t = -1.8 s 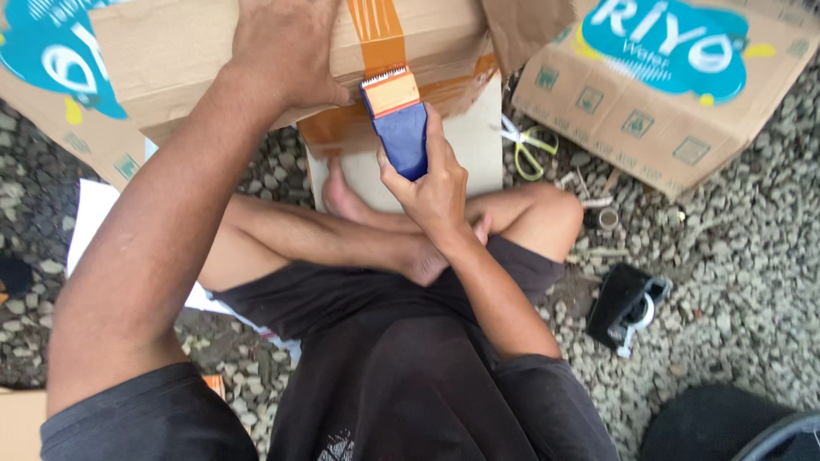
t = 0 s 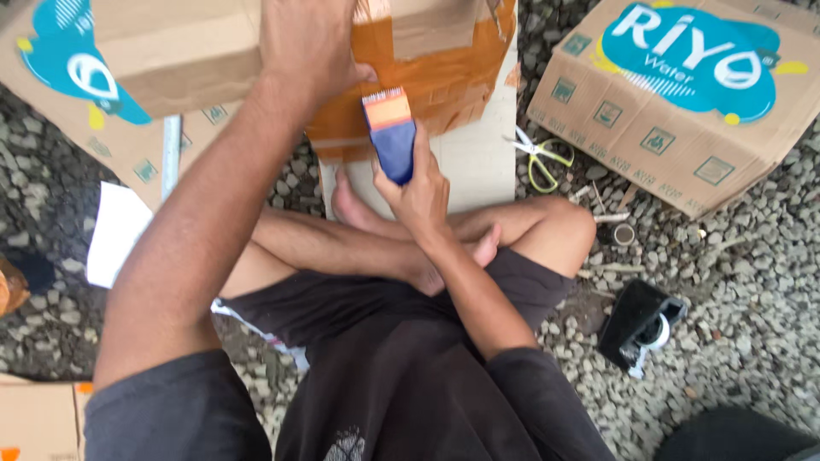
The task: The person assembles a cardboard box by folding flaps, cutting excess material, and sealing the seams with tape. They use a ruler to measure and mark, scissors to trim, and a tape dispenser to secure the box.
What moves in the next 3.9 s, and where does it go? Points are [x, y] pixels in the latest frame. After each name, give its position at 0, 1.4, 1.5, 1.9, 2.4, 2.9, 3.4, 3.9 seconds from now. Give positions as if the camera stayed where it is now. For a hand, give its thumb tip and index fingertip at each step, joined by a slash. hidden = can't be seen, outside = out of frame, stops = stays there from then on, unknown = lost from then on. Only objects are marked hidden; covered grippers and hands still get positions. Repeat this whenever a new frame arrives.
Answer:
long cardboard box with orange tape: hidden [334, 56] [337, 56] [343, 54] [346, 83] [355, 94] [363, 102] [362, 90]
orange and blue handheld tape dispenser: [391, 133] [474, 194] [474, 194] [474, 194] [474, 194] [474, 194] [474, 194] [464, 185]
right hand: [378, 172]/[422, 124] [413, 139]/[417, 106] [390, 128]/[401, 87] [396, 162]/[402, 129] [398, 154]/[449, 122] [497, 126]/[539, 105] [526, 108]/[523, 96] [469, 166]/[496, 146]

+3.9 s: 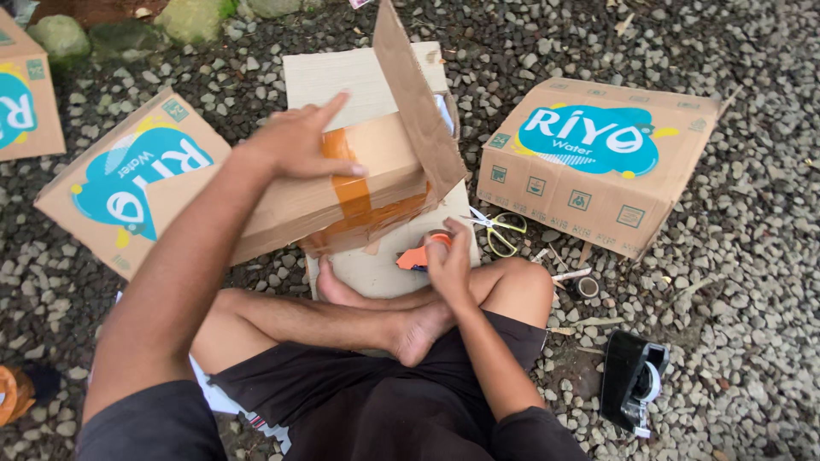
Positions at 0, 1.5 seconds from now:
left hand: [360, 177]/[346, 97] [273, 214]/[294, 211]
right hand: [429, 236]/[449, 217] [314, 243]/[369, 205]

